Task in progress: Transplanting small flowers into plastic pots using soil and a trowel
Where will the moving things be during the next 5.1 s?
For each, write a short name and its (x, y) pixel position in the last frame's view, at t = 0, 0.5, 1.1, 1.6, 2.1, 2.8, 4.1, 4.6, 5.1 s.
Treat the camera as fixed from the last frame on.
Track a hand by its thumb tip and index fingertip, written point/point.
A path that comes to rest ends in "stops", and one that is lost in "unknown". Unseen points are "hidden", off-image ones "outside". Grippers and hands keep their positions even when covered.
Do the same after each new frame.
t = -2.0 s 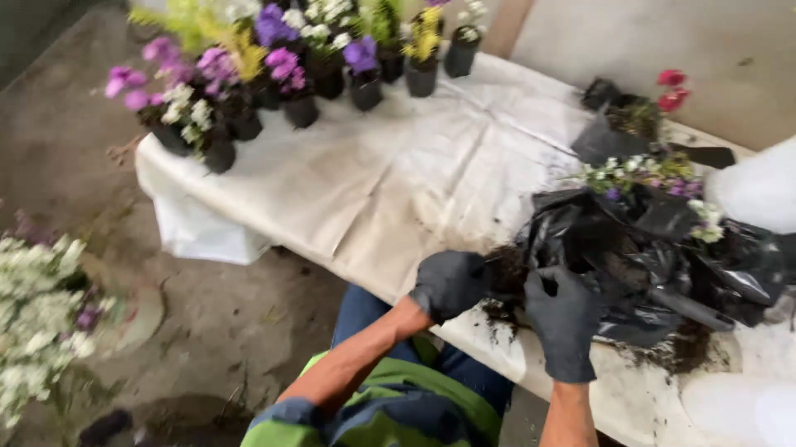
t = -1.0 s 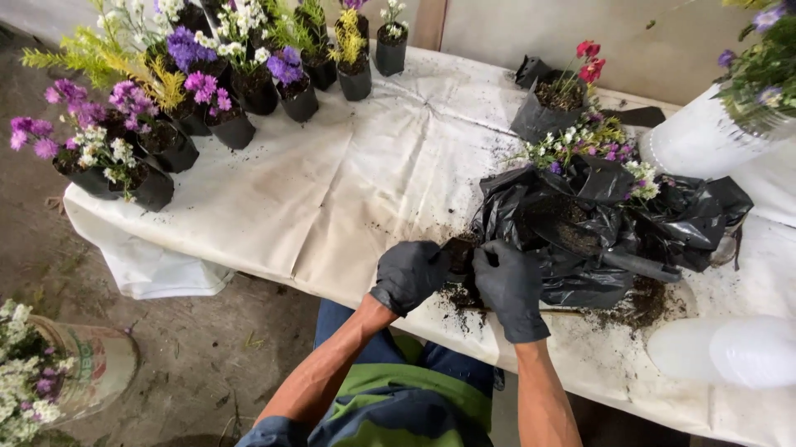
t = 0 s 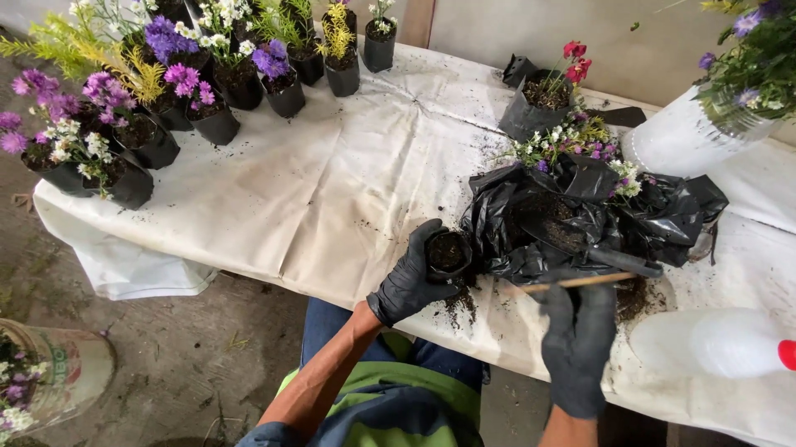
thin wooden stick: (575, 282) (502, 238) (490, 251) (513, 250) (492, 241) (514, 252) (529, 251) (481, 280) hidden
left hand: (456, 289)/(439, 225) (447, 277)/(441, 216) (453, 277)/(443, 222) (448, 281)/(444, 224) (450, 280)/(449, 223) (457, 283)/(453, 243) (456, 279)/(446, 255) (452, 280)/(444, 231) (444, 251)/(429, 239)
right hand: (554, 287)/(559, 272) (495, 239)/(500, 233) (478, 252)/(482, 246) (502, 249)/(508, 242) (477, 241)/(480, 233) (506, 253)/(510, 243) (517, 252)/(524, 242) (474, 291)/(481, 278) (463, 252)/(469, 255)

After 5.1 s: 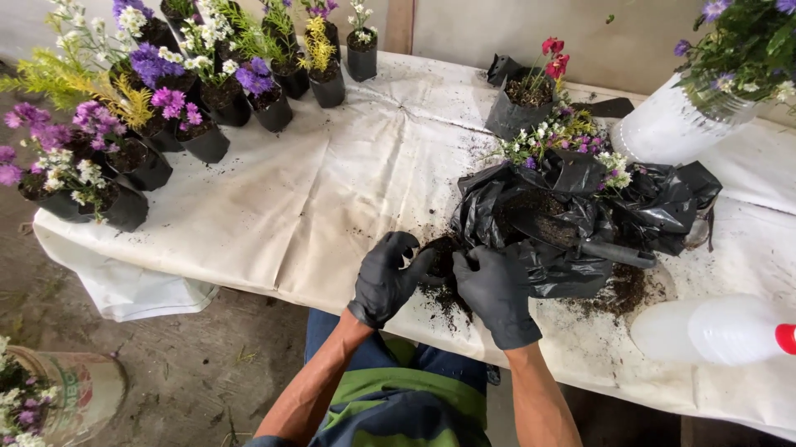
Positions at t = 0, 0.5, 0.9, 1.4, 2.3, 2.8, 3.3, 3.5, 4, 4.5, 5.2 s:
black-handled metal trowel: (581, 246) (581, 246) (581, 246) (581, 246) (584, 231) (578, 242) (564, 257) (532, 258) (524, 264) stops
left hand: (436, 254)/(420, 243) (424, 257)/(413, 263) (426, 258)/(413, 263) (450, 285)/(434, 222) (448, 281)/(434, 217) (448, 282)/(435, 218) (447, 283)/(432, 216) (451, 285)/(436, 220) (450, 284)/(438, 239) (449, 280)/(434, 251) (446, 281)/(437, 263)
right hand: (455, 255)/(462, 257) (454, 251)/(467, 251) (465, 251)/(473, 248) (610, 243)/(625, 253) (594, 224)/(601, 228) (598, 240)/(604, 242) (588, 251)/(599, 251) (549, 249)/(553, 253) (544, 254)/(547, 256) (532, 261)/(536, 264) (535, 267)/(537, 268)

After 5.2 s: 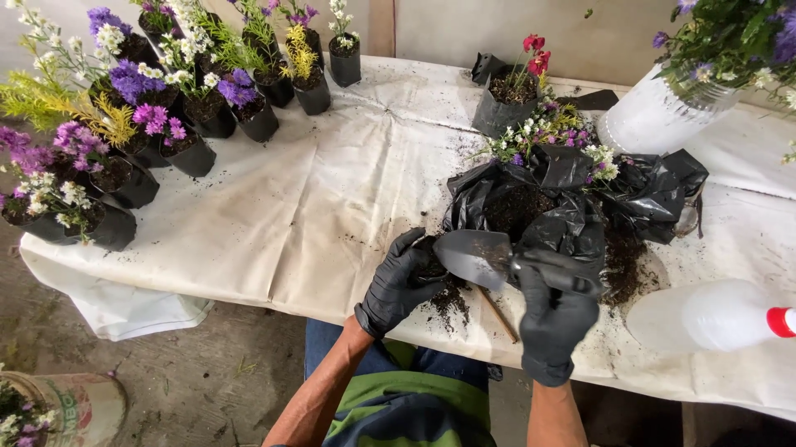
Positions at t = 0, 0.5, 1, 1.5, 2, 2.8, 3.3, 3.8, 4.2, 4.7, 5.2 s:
black-handled metal trowel: (512, 263) (591, 239) (568, 227) (561, 241) (571, 253) (532, 257) (564, 241) (566, 240) (576, 246) (517, 265) (516, 268)
left hand: (442, 283)/(431, 265) (441, 284)/(430, 263) (445, 281)/(431, 259) (445, 281)/(433, 261) (444, 281)/(425, 234) (445, 281)/(432, 250) (446, 281)/(439, 252) (446, 281)/(436, 258) (447, 281)/(435, 259) (446, 281)/(424, 236) (446, 285)/(428, 238)
right hand: (528, 265)/(531, 266) (610, 241)/(616, 247) (587, 227)/(587, 229) (581, 246)/(582, 242) (598, 255)/(603, 257) (557, 267)/(571, 256) (579, 235)/(585, 236) (586, 235)/(584, 242) (600, 249)/(602, 253) (540, 271)/(544, 270) (538, 282)/(548, 268)

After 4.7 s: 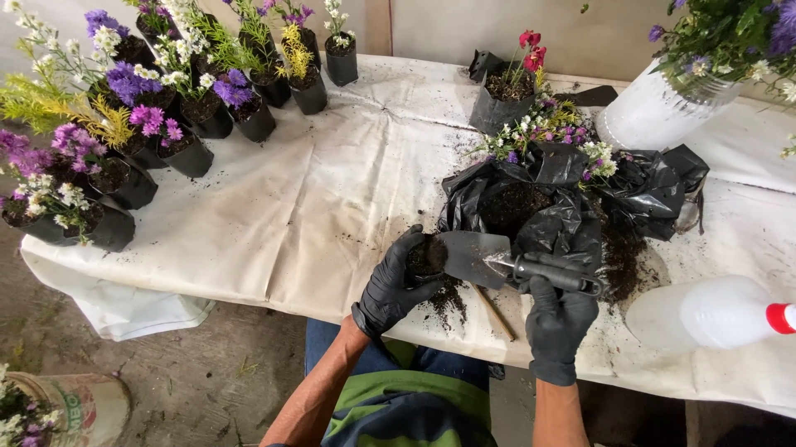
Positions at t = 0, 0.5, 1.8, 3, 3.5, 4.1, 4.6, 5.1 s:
thin wooden stick: (489, 304) (489, 304) (478, 291) (464, 248) (444, 238) (444, 258) (453, 244) (437, 248)
black-handled metal trowel: (512, 264) (512, 267) (562, 242) stops
left hand: (442, 281)/(420, 235) (441, 285)/(424, 238) (442, 284)/(433, 249) (447, 292)/(407, 225) (452, 285)/(419, 222) (450, 287)/(420, 223) stops
right hand: (535, 270)/(540, 269) (534, 282)/(544, 267) (495, 322)/(502, 318) (463, 236)/(460, 235) (434, 241)/(436, 230) (424, 255)/(426, 259) (441, 237)/(445, 236) (418, 251)/(426, 248)

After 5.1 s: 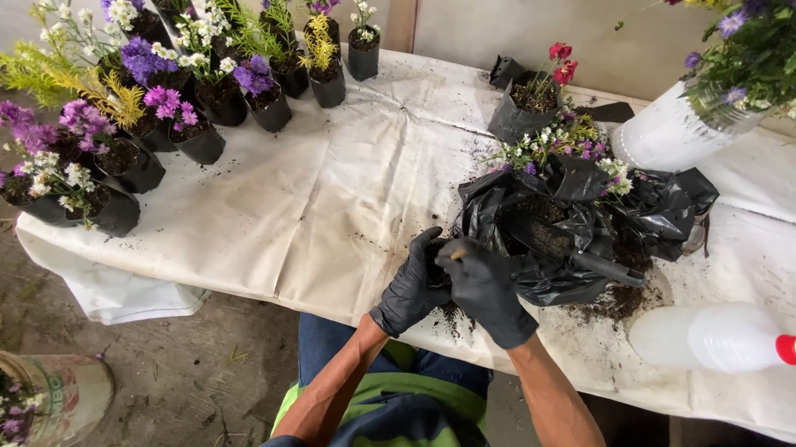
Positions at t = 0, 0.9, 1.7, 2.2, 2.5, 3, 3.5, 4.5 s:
thin wooden stick: (456, 255) (477, 252) hidden hidden hidden (492, 296) stops
cream-white flower sprig: (614, 176) (614, 176) (614, 176) (614, 176) (614, 176) (614, 176) (614, 176) (656, 147)
sprig of tiny white daisies: hidden (520, 154) (520, 154) (528, 143) (547, 139) (514, 136) (520, 141) (526, 149)
left hand: (461, 293)/(440, 231) (465, 293)/(444, 229) (486, 168)/(491, 152) (485, 158)/(483, 165) (505, 173)/(506, 173) (485, 173)/(484, 174) (487, 174)/(485, 175) (487, 170)/(491, 152)
right hand: (435, 256)/(444, 253) (454, 253)/(463, 244) (482, 289)/(488, 264) (480, 299)/(501, 272) (503, 278)/(514, 261) (566, 158)/(565, 144) (575, 215)/(576, 218) (691, 155)/(695, 143)

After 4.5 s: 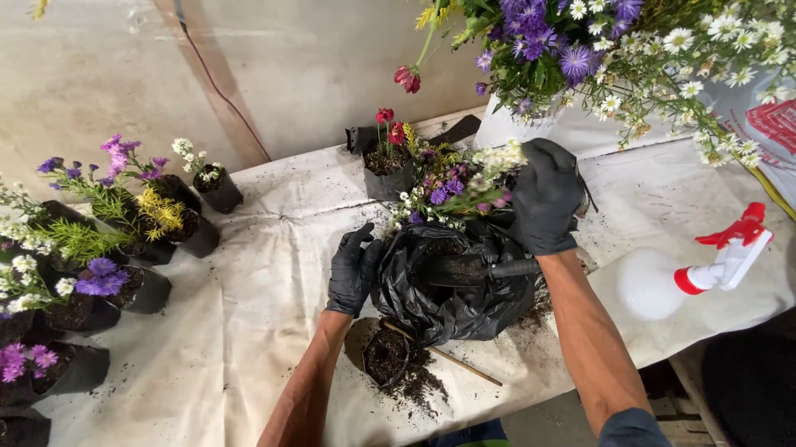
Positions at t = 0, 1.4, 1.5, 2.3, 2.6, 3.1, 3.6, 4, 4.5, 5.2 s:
cream-white flower sprig: (498, 161) (389, 161) (386, 162) (436, 143) (452, 143) (420, 289) (391, 324) (386, 334) (381, 334) (376, 335)
small round white blossom: hidden hidden hidden (383, 188) (392, 166) (382, 187) stops
left hand: (379, 243)/(374, 225) (430, 179)/(413, 189) (430, 181)/(412, 189) (421, 204)/(402, 193) (423, 176)/(418, 189) (425, 329)/(409, 282) (387, 352)/(380, 333) (384, 361)/(379, 349) (383, 359)/(376, 349) (382, 359)/(370, 347)
right hand: (526, 156)/(522, 147) (473, 208)/(468, 193) (485, 198)/(475, 181) (458, 209)/(461, 202) (456, 208)/(463, 199) (398, 331)/(411, 322) (376, 353)/(377, 342) (380, 355)/(388, 352) (385, 365)/(391, 355) (429, 357)/(404, 343)

